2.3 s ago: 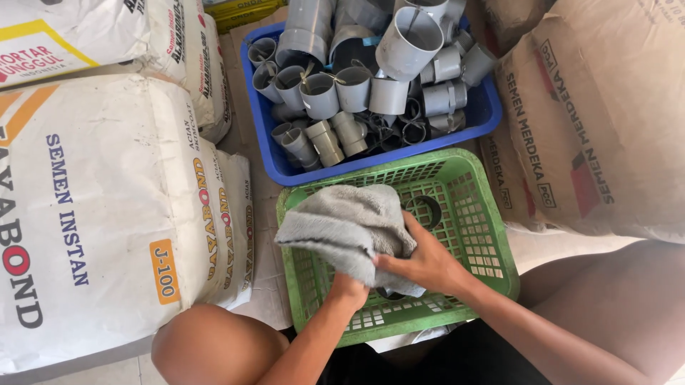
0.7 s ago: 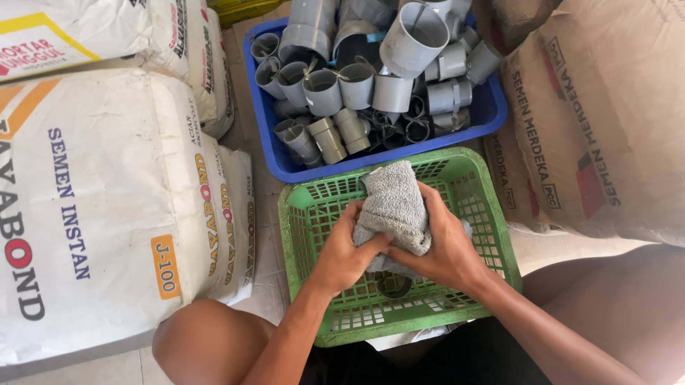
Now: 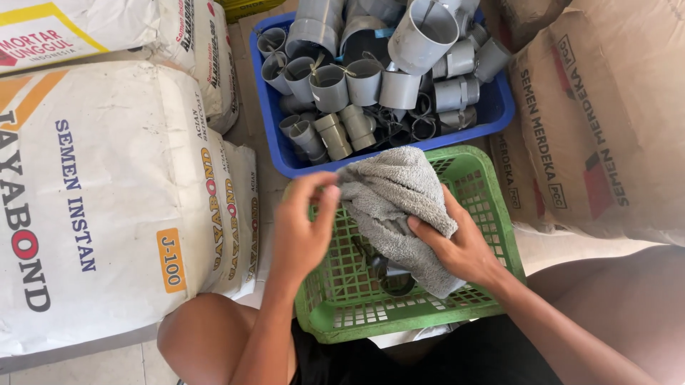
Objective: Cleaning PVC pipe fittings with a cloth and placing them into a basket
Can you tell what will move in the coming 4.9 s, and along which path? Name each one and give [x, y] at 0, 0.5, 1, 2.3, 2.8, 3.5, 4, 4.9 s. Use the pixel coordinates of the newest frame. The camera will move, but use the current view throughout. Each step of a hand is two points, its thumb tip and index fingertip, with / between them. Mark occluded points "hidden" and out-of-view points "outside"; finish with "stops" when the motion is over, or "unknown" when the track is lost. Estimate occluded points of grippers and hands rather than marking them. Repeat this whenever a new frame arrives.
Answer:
gray cloth: [399, 211] [427, 204] [417, 197] [413, 241] [432, 229] [380, 222] [367, 202] [337, 273]
tied bundle of gray PVC fittings: [385, 262] [395, 226] [387, 238] [391, 267] [408, 276] [387, 264] [367, 236] [342, 200]
left hand: [339, 193]/[341, 183] [402, 222]/[379, 210] [413, 238]/[401, 215] [419, 285]/[405, 253] [405, 289]/[406, 264] [423, 273]/[402, 236] [352, 207]/[363, 210] [308, 220]/[336, 216]
right hand: [410, 225]/[409, 184] [450, 176]/[458, 193] [459, 197]/[461, 192] [420, 271]/[395, 218] [455, 220]/[437, 192] [407, 256]/[390, 216] [391, 279]/[374, 259] [387, 336]/[347, 313]

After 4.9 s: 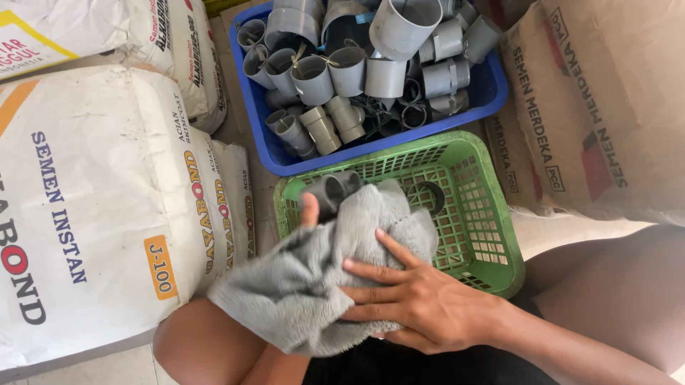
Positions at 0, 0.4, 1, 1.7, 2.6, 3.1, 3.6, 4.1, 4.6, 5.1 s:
gray cloth: [326, 273] [437, 169] [385, 229] [380, 230] [381, 218] [392, 225] [388, 233] [312, 194] [388, 188] [394, 198]
tied bundle of gray PVC fittings: [334, 195] [356, 225] [343, 218] hidden [402, 189] [413, 185] [417, 190] [446, 196] [429, 208] [435, 216]
left hand: [300, 217]/[329, 211] [324, 198]/[352, 194] [325, 195]/[359, 190] [352, 205]/[351, 182] [402, 225]/[389, 213] [410, 242]/[411, 234] [370, 208]/[379, 199] [293, 191]/[290, 179] [423, 261]/[414, 236] [408, 241]/[404, 248]
right hand: [379, 336]/[339, 313] [477, 199]/[461, 166] [429, 271]/[389, 251] [389, 240]/[410, 175] [414, 212]/[403, 168] [422, 209]/[410, 162] [432, 188]/[416, 157] [483, 179]/[455, 132] [427, 202]/[426, 145] [429, 196]/[438, 138]

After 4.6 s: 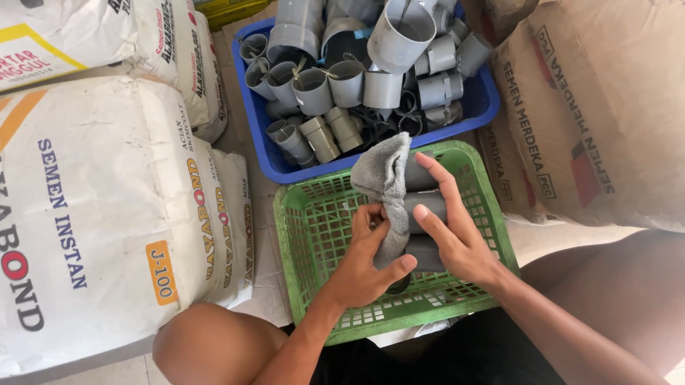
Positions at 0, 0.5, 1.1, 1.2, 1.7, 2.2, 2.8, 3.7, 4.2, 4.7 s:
gray cloth: [385, 192] [391, 202] [402, 225] [402, 214] [392, 235] [370, 198] [371, 227] [377, 204] [391, 215] [386, 226]
tied bundle of gray PVC fittings: [425, 212] [430, 220] [444, 197] [447, 193] [424, 208] [407, 216] [404, 223] [427, 205] [434, 198] [421, 212]
left hand: [419, 263]/[410, 239] [404, 243]/[401, 251] [410, 250]/[417, 236] [416, 254]/[422, 243] [414, 259]/[417, 262] [370, 227]/[375, 214] [397, 248]/[398, 238] [394, 237]/[393, 218] [414, 260]/[411, 247] [421, 267]/[403, 262]
right hand: [422, 205]/[422, 152] [425, 201]/[433, 145] [437, 185]/[454, 137] [439, 182]/[454, 135] [419, 194]/[426, 149] [397, 212]/[405, 162] [394, 217]/[396, 170] [422, 194]/[430, 150] [435, 179]/[444, 143] [421, 191]/[429, 154]

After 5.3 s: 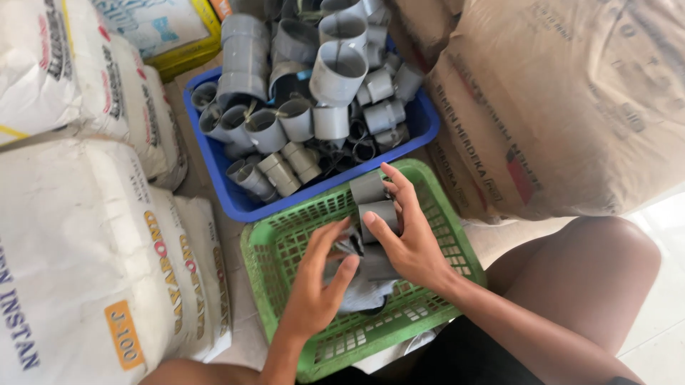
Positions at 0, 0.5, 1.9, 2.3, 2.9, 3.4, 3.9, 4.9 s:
gray cloth: [359, 280] [361, 279] [341, 275] [352, 258] [330, 256] [360, 225] [381, 221] [335, 263]
tied bundle of gray PVC fittings: [377, 222] [314, 231] hidden [354, 216] [322, 213] [329, 257] [319, 244] [296, 229]
left hand: [355, 258]/[354, 224] [312, 243]/[317, 232] [356, 272]/[338, 235] [330, 262]/[338, 233] [316, 258]/[313, 234] [331, 248]/[334, 237] [320, 245]/[323, 235] [280, 230]/[293, 234]
right hand: [370, 214]/[383, 168] [377, 218]/[368, 210] [350, 280]/[325, 231] [366, 247]/[371, 225] [334, 283]/[341, 235] [352, 255]/[362, 238] [373, 217]/[364, 225] [352, 308]/[352, 287]

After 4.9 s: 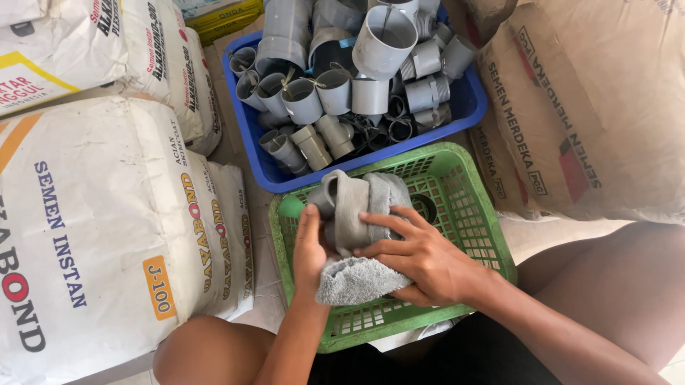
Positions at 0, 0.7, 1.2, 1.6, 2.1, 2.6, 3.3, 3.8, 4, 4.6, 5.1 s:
gray cloth: [364, 241] [370, 211] [361, 216] [391, 210] [387, 213] [410, 213] [392, 238] [405, 243] [392, 226] [399, 238] [462, 175]
tied bundle of gray PVC fittings: [326, 203] [346, 237] [308, 218] [314, 212] [326, 217] [339, 223] [349, 225] [358, 226] [360, 232] [362, 233] [366, 239]
left hand: [310, 203]/[323, 208] [322, 215]/[336, 213] [274, 209]/[291, 198] [272, 211]/[283, 198] [287, 209]/[299, 202] [302, 211]/[314, 209] [369, 236]/[382, 214] [333, 220]/[350, 227] [341, 225]/[355, 235] [341, 222]/[360, 223] [343, 225]/[359, 234]
right hand: [379, 287]/[379, 266] [371, 269]/[368, 208] [389, 265]/[368, 240] [384, 278]/[392, 264] [367, 267]/[371, 258] [426, 240]/[421, 233] [380, 261]/[371, 229] [419, 235]/[408, 223] [378, 270]/[375, 233] [396, 251]/[401, 242] [486, 220]/[481, 220]

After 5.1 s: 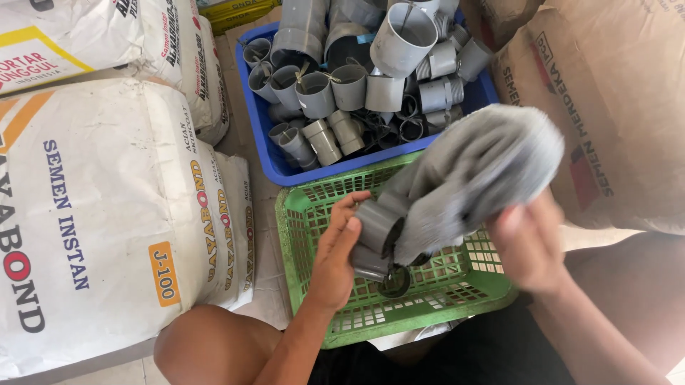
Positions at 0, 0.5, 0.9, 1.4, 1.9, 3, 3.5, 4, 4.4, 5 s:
gray cloth: [476, 176] [381, 223] [389, 221] [403, 226] [399, 224] [370, 211] [394, 225] [388, 241] [427, 213] [358, 240]
tied bundle of gray PVC fittings: [377, 235] [387, 255] [395, 271] hidden hidden hidden hidden hidden hidden hidden
left hand: [355, 220]/[370, 230] [362, 224]/[371, 203] [367, 239]/[354, 184] [360, 245]/[373, 249] [401, 240]/[389, 240] [338, 220]/[348, 196] [355, 233]/[347, 189] [366, 226]/[366, 194] [377, 230]/[369, 188] [300, 205]/[317, 184]
right hand: [499, 222]/[493, 222] [375, 282]/[375, 206] [398, 259]/[386, 213] [411, 247]/[406, 193] [426, 248]/[388, 205] [388, 272]/[405, 185] [413, 258]/[413, 204] [412, 242]/[399, 184] [468, 195]/[464, 200] [415, 277]/[385, 206]

